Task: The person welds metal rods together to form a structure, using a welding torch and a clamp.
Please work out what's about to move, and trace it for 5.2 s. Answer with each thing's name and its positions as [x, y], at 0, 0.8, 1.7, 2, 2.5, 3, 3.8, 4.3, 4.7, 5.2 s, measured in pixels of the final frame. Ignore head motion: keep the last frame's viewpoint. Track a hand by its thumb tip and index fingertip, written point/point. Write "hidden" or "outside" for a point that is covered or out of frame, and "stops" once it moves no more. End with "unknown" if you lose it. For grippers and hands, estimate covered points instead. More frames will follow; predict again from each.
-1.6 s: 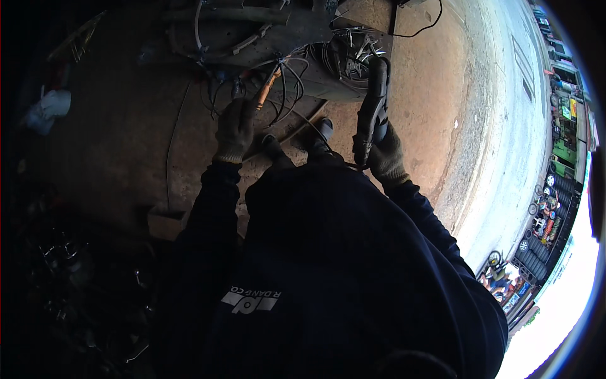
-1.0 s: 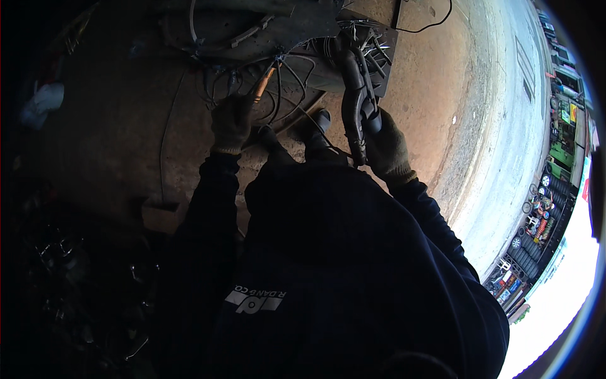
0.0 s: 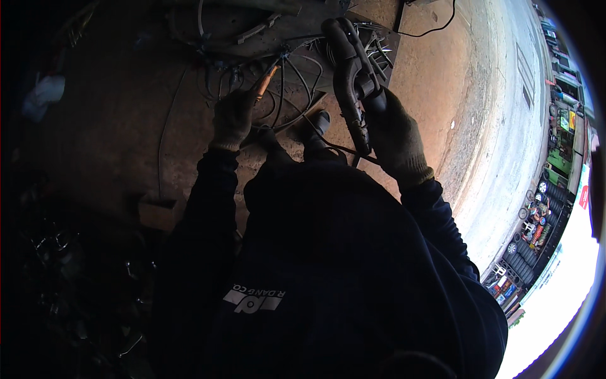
black welding electrode holder: [352, 76] [407, 33] [396, 18] [393, 23] [393, 18] [394, 17] [414, 79] [371, 116] [356, 107] [354, 107]
right hand: [365, 113]/[371, 88] [400, 62]/[402, 51] [388, 34]/[382, 39] [394, 37]/[384, 38] [393, 31]/[385, 31] [393, 38]/[384, 33] [391, 96]/[393, 85] [355, 143]/[364, 126] [352, 130]/[360, 117] [350, 132]/[358, 118]

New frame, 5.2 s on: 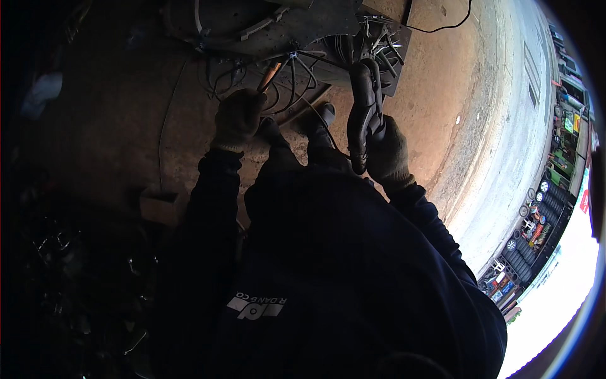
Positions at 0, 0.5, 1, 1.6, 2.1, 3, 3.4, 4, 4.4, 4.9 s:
black welding electrode holder: [365, 107] [361, 108] [356, 107] [357, 103] [364, 101] [357, 101] stops
right hand: [360, 133]/[369, 119] [357, 135]/[367, 118] [354, 134]/[362, 117] [354, 136]/[360, 119] [361, 129]/[368, 115] [354, 138]/[356, 117] [356, 133]/[359, 116] [355, 129]/[365, 115] [353, 129]/[363, 114] [351, 136]/[358, 114]

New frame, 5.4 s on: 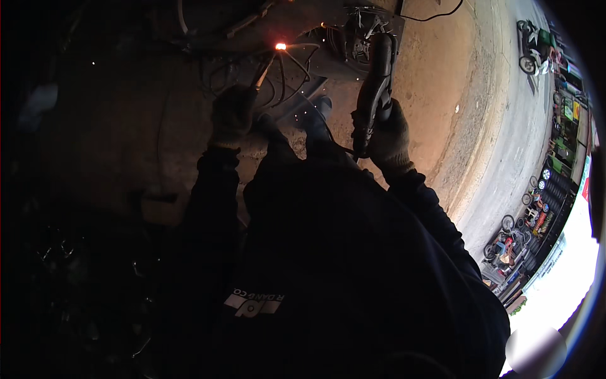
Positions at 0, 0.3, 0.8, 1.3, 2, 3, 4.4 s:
black welding electrode holder: [377, 88] [375, 90] [385, 94] [412, 102] [412, 100] [403, 89] [460, 62]
curved metal rod frame: [279, 73] [280, 73] [280, 76] [295, 77] [302, 62] [297, 79] [293, 95]
left hand: [254, 95]/[251, 91] [255, 92]/[251, 90] [249, 101]/[250, 93] [250, 98]/[249, 107] [241, 90]/[240, 93] [253, 102]/[242, 108] [244, 117]/[235, 121]
right hand: [361, 114]/[370, 106] [360, 116]/[369, 109] [362, 117]/[372, 104] [383, 114]/[388, 100] [382, 112]/[387, 101] [370, 102]/[374, 91] [452, 81]/[437, 68]

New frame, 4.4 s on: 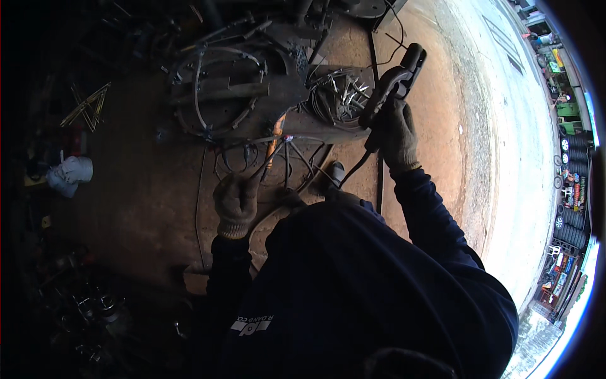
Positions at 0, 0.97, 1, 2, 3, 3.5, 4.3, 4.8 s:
black welding electrode holder: [397, 83] outside outside hidden hidden hidden hidden hidden
curved metal rod frame: [282, 158] [253, 165] [249, 172] [278, 145] [264, 155] [271, 152] [274, 147] [270, 151]
metal chipping hammer: hidden hidden hidden hidden hidden [267, 35] [297, 139] [282, 162]
left hand: [251, 178]/[247, 183] [257, 206]/[253, 199] [257, 205]/[253, 198] [266, 173]/[245, 168] [280, 178]/[246, 165] [288, 170]/[252, 159] [285, 168]/[255, 154] [284, 170]/[254, 154]
right hand: [396, 102]/[384, 99] outside outside [307, 172]/[299, 166] [271, 42]/[283, 36] [273, 41]/[273, 33] [316, 150]/[319, 144] [306, 167]/[305, 161]

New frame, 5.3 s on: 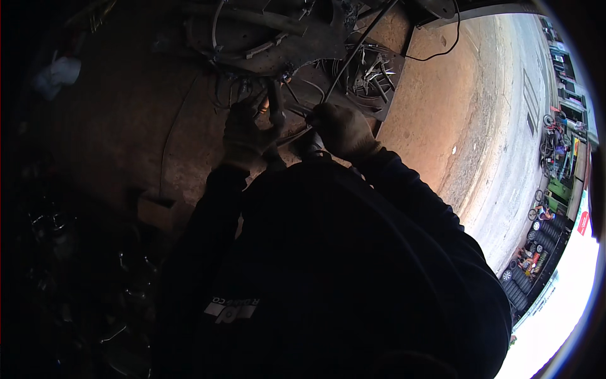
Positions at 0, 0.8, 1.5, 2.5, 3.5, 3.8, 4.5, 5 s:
metal chipping hammer: [283, 105] [292, 82] [279, 100] [314, 70] [346, 92] [308, 96] [268, 112] [310, 69]
right hand: [313, 127]/[312, 118] [318, 116]/[315, 111] [312, 126]/[310, 119] [327, 105]/[327, 103] [346, 118]/[340, 119] [330, 117]/[329, 109] [309, 135]/[304, 124] [324, 103]/[323, 98]

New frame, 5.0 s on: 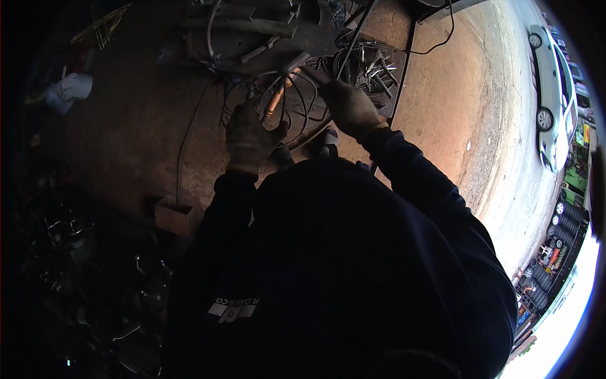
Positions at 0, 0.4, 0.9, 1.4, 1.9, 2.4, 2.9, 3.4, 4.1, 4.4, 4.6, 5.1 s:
curved metal rod frame: [282, 94] [282, 94] [284, 93] [284, 93] [282, 94] [282, 93] [281, 92] [281, 93] [279, 107] [276, 111] [273, 112] [256, 123]
metal chipping hammer: [305, 68] [321, 57] [315, 61] [308, 66] [311, 65] [316, 66] [301, 87] [307, 83] [373, 56] outside outside outside
left hand: [283, 124]/[256, 100] [284, 124]/[256, 100] [288, 125]/[258, 100] [289, 125]/[258, 100] [286, 125]/[257, 101] [286, 127]/[256, 102] [286, 127]/[256, 102] [286, 126]/[253, 102] [295, 148]/[242, 108] [279, 147]/[225, 115] [274, 152]/[220, 120] [256, 156]/[202, 132]
right hand: [321, 99]/[320, 96] [333, 83]/[316, 98] [317, 91]/[305, 105] [319, 94]/[308, 110] [322, 93]/[312, 106] [332, 94]/[322, 104] [322, 108]/[322, 101] [328, 106]/[331, 102] [365, 85]/[364, 92] [331, 28]/[330, 19] [299, 8]/[300, 6] [293, 24]/[295, 17]

